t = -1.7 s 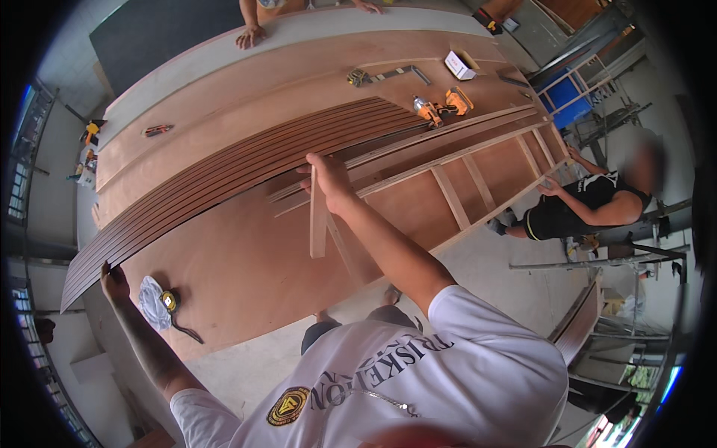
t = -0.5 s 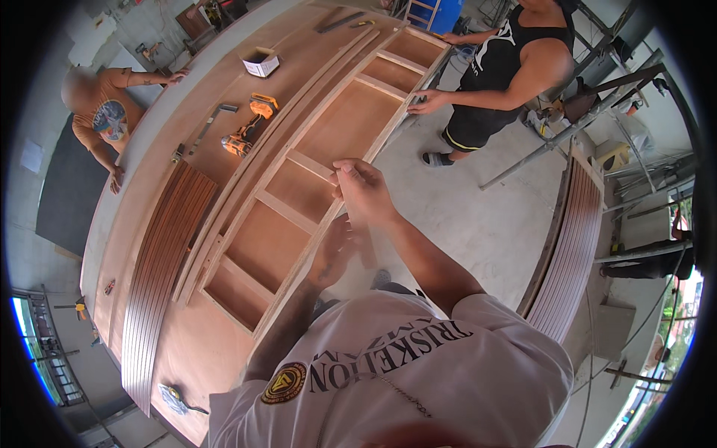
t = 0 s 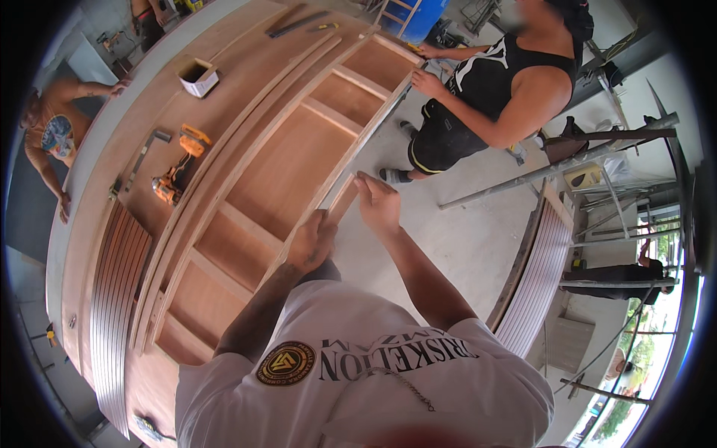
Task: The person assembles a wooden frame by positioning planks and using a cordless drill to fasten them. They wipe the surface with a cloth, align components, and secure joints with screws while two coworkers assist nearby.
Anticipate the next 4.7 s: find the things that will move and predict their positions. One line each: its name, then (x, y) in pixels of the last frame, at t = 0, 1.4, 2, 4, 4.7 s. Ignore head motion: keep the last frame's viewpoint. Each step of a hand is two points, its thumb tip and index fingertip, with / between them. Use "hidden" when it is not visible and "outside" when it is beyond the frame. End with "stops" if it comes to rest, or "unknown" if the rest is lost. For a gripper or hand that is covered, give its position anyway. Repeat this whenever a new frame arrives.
short wooden plank: (338, 208) (394, 59) (394, 64) (390, 63) (385, 61)
left hand: (332, 225)/(329, 217) (387, 59)/(387, 65) (384, 61)/(387, 67) (404, 74)/(399, 78) (401, 73)/(393, 75)
right hand: (359, 180)/(361, 170) (416, 82)/(412, 67) (418, 77)/(414, 74) (411, 74)/(410, 77) (408, 75)/(407, 77)

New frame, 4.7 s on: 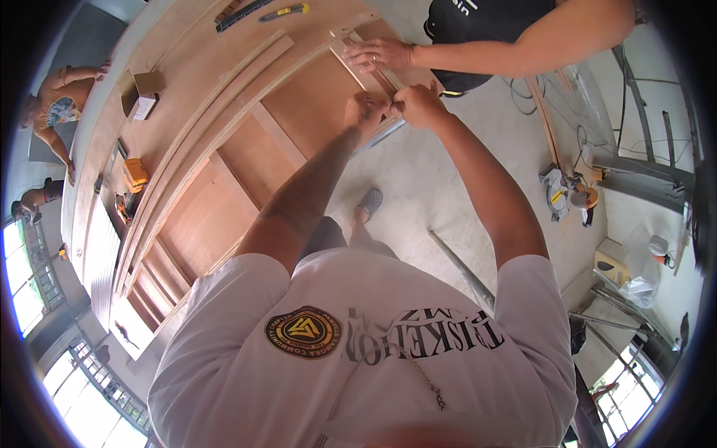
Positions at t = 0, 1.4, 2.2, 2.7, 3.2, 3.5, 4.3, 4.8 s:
short wooden plank: (370, 76) (369, 80) (369, 67) (379, 70) (383, 64) (384, 66) (371, 73) (369, 80)
left hand: (387, 102)/(378, 99) (401, 113)/(384, 109) (328, 83)/(323, 71) (358, 44)/(350, 51) (360, 49)/(349, 52) (364, 48)/(349, 53) (374, 78)/(351, 57) (374, 84)/(352, 56)
right hand: (397, 108)/(398, 109) (403, 108)/(404, 108) (382, 99)/(400, 81) (392, 94)/(400, 75) (393, 92)/(399, 73) (390, 95)/(400, 75) (390, 104)/(402, 102) (386, 104)/(396, 99)

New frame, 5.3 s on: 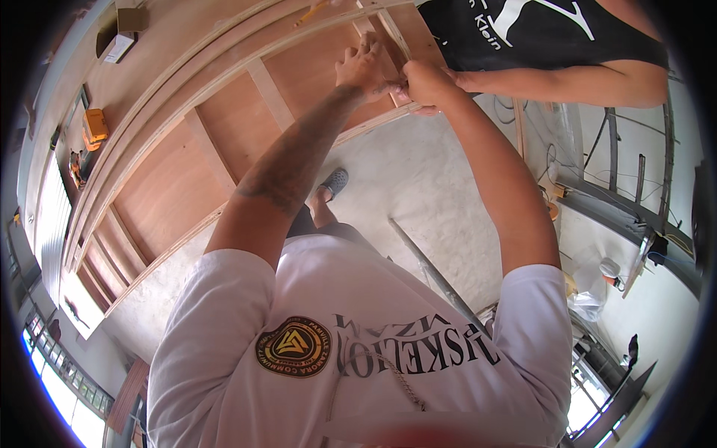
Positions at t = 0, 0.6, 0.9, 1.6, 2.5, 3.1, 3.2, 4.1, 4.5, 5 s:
left hand: (394, 91)/(378, 43) (384, 37)/(357, 30) (381, 53)/(354, 32) (390, 66)/(353, 34) (391, 73)/(359, 42) (387, 111)/(404, 98) (386, 113)/(403, 101) (402, 103)/(411, 100) (406, 107)/(418, 108) (262, 164)/(264, 141)
right hand: (411, 104)/(401, 91) (390, 100)/(401, 96) (406, 97)/(409, 93) (410, 92)/(412, 82) (407, 98)/(412, 88) (409, 123)/(429, 99) (405, 125)/(427, 98) (423, 113)/(448, 101) (416, 114)/(436, 99) (413, 119)/(437, 107)

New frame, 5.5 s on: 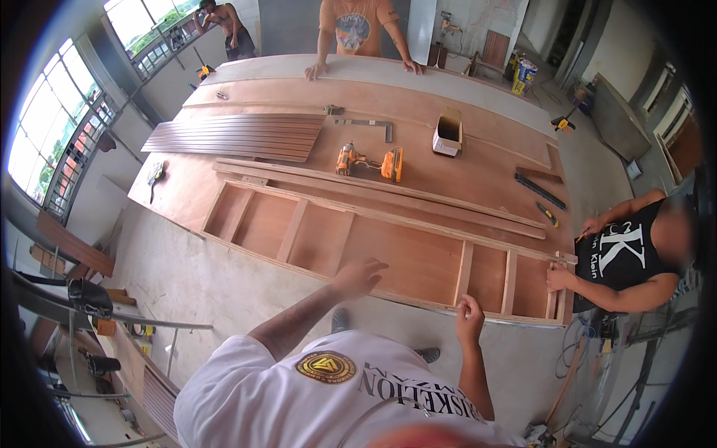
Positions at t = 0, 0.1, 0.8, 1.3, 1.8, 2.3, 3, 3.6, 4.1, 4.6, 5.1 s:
orange cordless drill: (369, 164) (369, 164) (369, 164) (371, 174) (373, 159) (378, 217) (453, 305) (518, 367) (537, 354) (530, 331) (532, 339)
small black screw: hidden hidden hidden hidden hidden (405, 170) (478, 279) (544, 342) hidden hidden hidden
left hand: (378, 278)/(385, 267) (359, 271)/(366, 261) (348, 169)/(341, 162) (361, 163)/(348, 167) (365, 157)/(347, 146) (372, 218)/(360, 190) (441, 311)/(435, 280) (512, 374)/(517, 345) (531, 355)/(538, 330) (530, 338)/(531, 311) (535, 347)/(528, 323)
right hand: (462, 305)/(464, 296) (430, 284)/(431, 275) (452, 132)/(451, 130) (450, 137)/(450, 140) (456, 131)/(455, 129) (411, 176)/(413, 171) (476, 284)/(468, 280) (546, 352)/(541, 346) (566, 337)/(560, 331) (563, 308)/(558, 305) (558, 314)/(555, 312)

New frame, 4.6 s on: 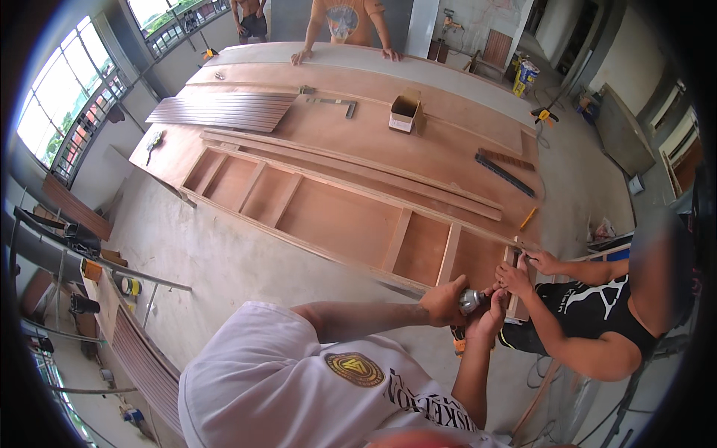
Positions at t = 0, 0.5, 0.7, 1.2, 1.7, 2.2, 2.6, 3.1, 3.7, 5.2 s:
orange cordless drill: (466, 314) (469, 325) (481, 331) (482, 352) (450, 359) (457, 351) (466, 356) (484, 354) (484, 342) (469, 371)
small black screw: hidden hidden hidden (511, 325) (494, 322) (477, 320) (483, 315) (491, 310) (501, 303) (483, 337)
left hand: (461, 320)/(465, 289) (468, 332)/(463, 302) (474, 337)/(468, 307) (471, 363)/(475, 330) (490, 319)/(485, 326) (479, 319)/(478, 326) (486, 330)/(486, 337) (505, 313)/(504, 316) (507, 287)/(505, 292) (490, 332)/(490, 332)
right hand: (503, 291)/(498, 287) (498, 297)/(494, 295) (496, 302)/(493, 297) (506, 327)/(498, 327) (483, 331)/(474, 330) (500, 329)/(492, 327) (510, 350)/(511, 347) (469, 347)/(479, 339) (470, 343)/(482, 335) (461, 369)/(470, 360)

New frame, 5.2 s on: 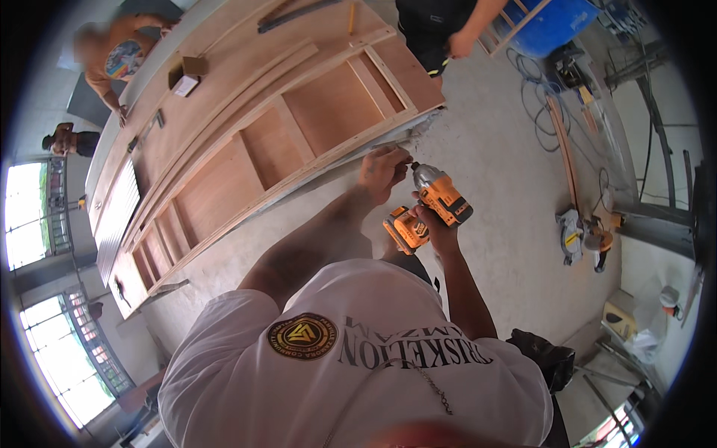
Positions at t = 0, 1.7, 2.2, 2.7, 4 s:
short wooden plank: (372, 86) hidden hidden hidden (392, 107)
small black screw: (406, 164) hidden hidden hidden (409, 147)
left hand: (406, 153)/(409, 152) (410, 133)/(415, 139) (409, 133)/(412, 138) (409, 135)/(412, 139) (392, 127)/(410, 120)
right hand: (420, 210)/(424, 193) (406, 201)/(407, 187) (406, 198)/(407, 188) (405, 197)/(409, 186) (412, 203)/(417, 186)

